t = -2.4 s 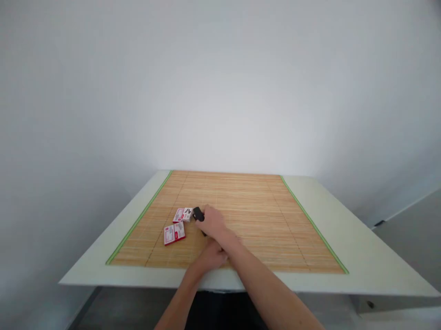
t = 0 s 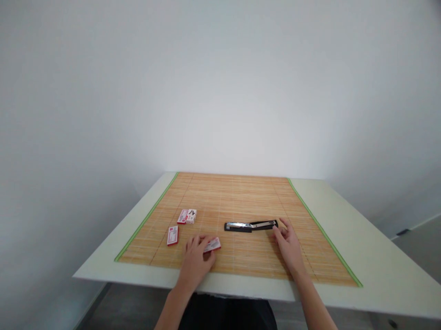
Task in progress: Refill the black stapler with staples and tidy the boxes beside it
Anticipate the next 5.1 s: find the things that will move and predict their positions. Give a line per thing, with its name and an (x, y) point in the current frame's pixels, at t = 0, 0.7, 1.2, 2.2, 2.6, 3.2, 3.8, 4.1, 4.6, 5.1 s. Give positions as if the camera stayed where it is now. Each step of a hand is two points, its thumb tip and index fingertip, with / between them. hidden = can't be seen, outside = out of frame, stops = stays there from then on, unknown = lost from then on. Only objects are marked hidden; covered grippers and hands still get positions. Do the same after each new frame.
red and white staple box: (212, 245) (237, 246) (240, 247) (233, 246) (236, 247) (245, 246) (241, 248) stops
silver strip of staples: hidden hidden hidden (236, 243) (237, 242) (251, 243) (245, 243) (244, 243) (237, 232) (234, 234)
left hand: (209, 252)/(215, 238) (232, 253)/(231, 242) (229, 253)/(227, 244) (230, 254)/(228, 243) (230, 254)/(228, 243) (229, 256)/(228, 243) (236, 257)/(235, 243) (230, 233)/(226, 220) (233, 241)/(231, 234) (233, 241)/(232, 234)
right hand: (276, 228)/(280, 219) (247, 242)/(250, 258) (247, 255)/(244, 246) (239, 247)/(239, 243) (236, 245)/(235, 243) (254, 250)/(250, 241) (249, 255)/(246, 245) (241, 248)/(238, 245) (239, 233)/(238, 234) (242, 235)/(241, 233)

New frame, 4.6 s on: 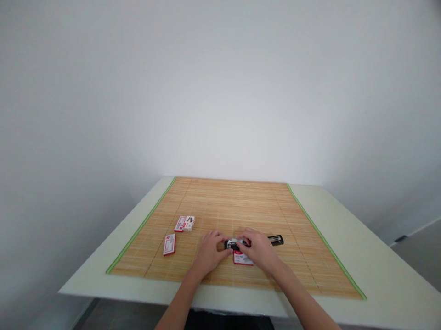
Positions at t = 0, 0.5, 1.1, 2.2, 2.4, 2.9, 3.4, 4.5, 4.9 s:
red and white staple box: (243, 258) (243, 258) (243, 258) (243, 258) (244, 261) (231, 255) (239, 254) (241, 261) hidden
red and white staple box: (170, 244) (170, 244) (170, 244) (170, 244) (170, 244) (170, 244) (170, 244) (236, 249) (241, 253)
left hand: (233, 251)/(231, 243) (233, 250)/(232, 243) (233, 251)/(231, 242) (236, 257)/(236, 236) (243, 273)/(247, 246) (236, 274)/(233, 244) (245, 270)/(238, 246) (238, 262)/(240, 238) (242, 268)/(244, 243)
right hand: (239, 242)/(238, 243) (242, 244)/(242, 242) (279, 238)/(284, 229) (253, 236)/(254, 226) (256, 237)/(258, 228) (256, 243)/(254, 234) (250, 245)/(248, 237) stops

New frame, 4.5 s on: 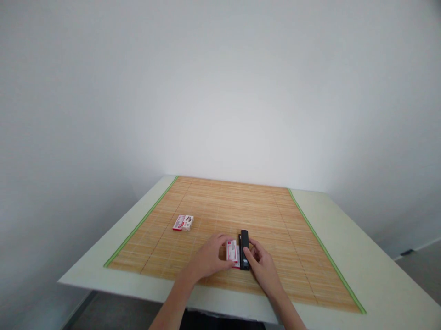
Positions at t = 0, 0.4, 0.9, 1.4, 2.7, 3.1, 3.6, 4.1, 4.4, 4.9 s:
red and white staple box: (232, 251) (236, 255) (237, 258) (237, 258) (237, 258) hidden hidden hidden hidden hidden
red and white staple box: (179, 223) (179, 223) (179, 222) (182, 234) (233, 254) stops
small white box with black picture: (187, 222) (187, 222) (187, 222) (187, 222) (187, 222) (187, 222) (192, 223) (234, 232) (235, 234) (236, 236)
left hand: (234, 265)/(237, 240) (238, 270)/(241, 246) (189, 227)/(189, 213) (186, 240)/(185, 222) (236, 268)/(241, 244) (242, 274)/(245, 246) (191, 216)/(190, 216) (232, 226)/(231, 226) (228, 229)/(231, 227) (232, 239)/(236, 234)
right hand: (247, 248)/(247, 240) (247, 249)/(246, 241) (251, 246)/(248, 240) (250, 247)/(248, 240) (247, 249)/(246, 241) (247, 249)/(245, 240) (250, 246)/(247, 239) (252, 250)/(252, 240) (240, 275)/(250, 245) (241, 271)/(247, 247)

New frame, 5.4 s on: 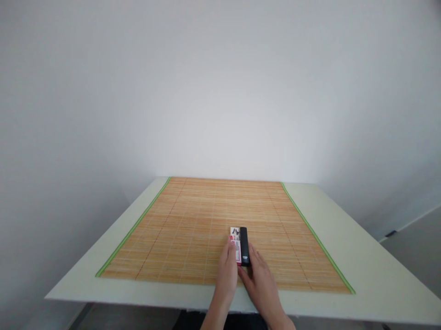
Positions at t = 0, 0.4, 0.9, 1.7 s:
black stapler: (245, 247) (285, 241) (290, 240) (291, 240)
red and white staple box: (237, 251) (280, 247) (284, 245) (284, 244)
small white box with black picture: (235, 234) (272, 230) (276, 229) (276, 228)
left hand: (234, 243)/(234, 234) (279, 247)/(280, 234) unknown
right hand: (242, 267)/(246, 243) (285, 264)/(285, 241) (291, 260)/(288, 241) (291, 260)/(289, 240)

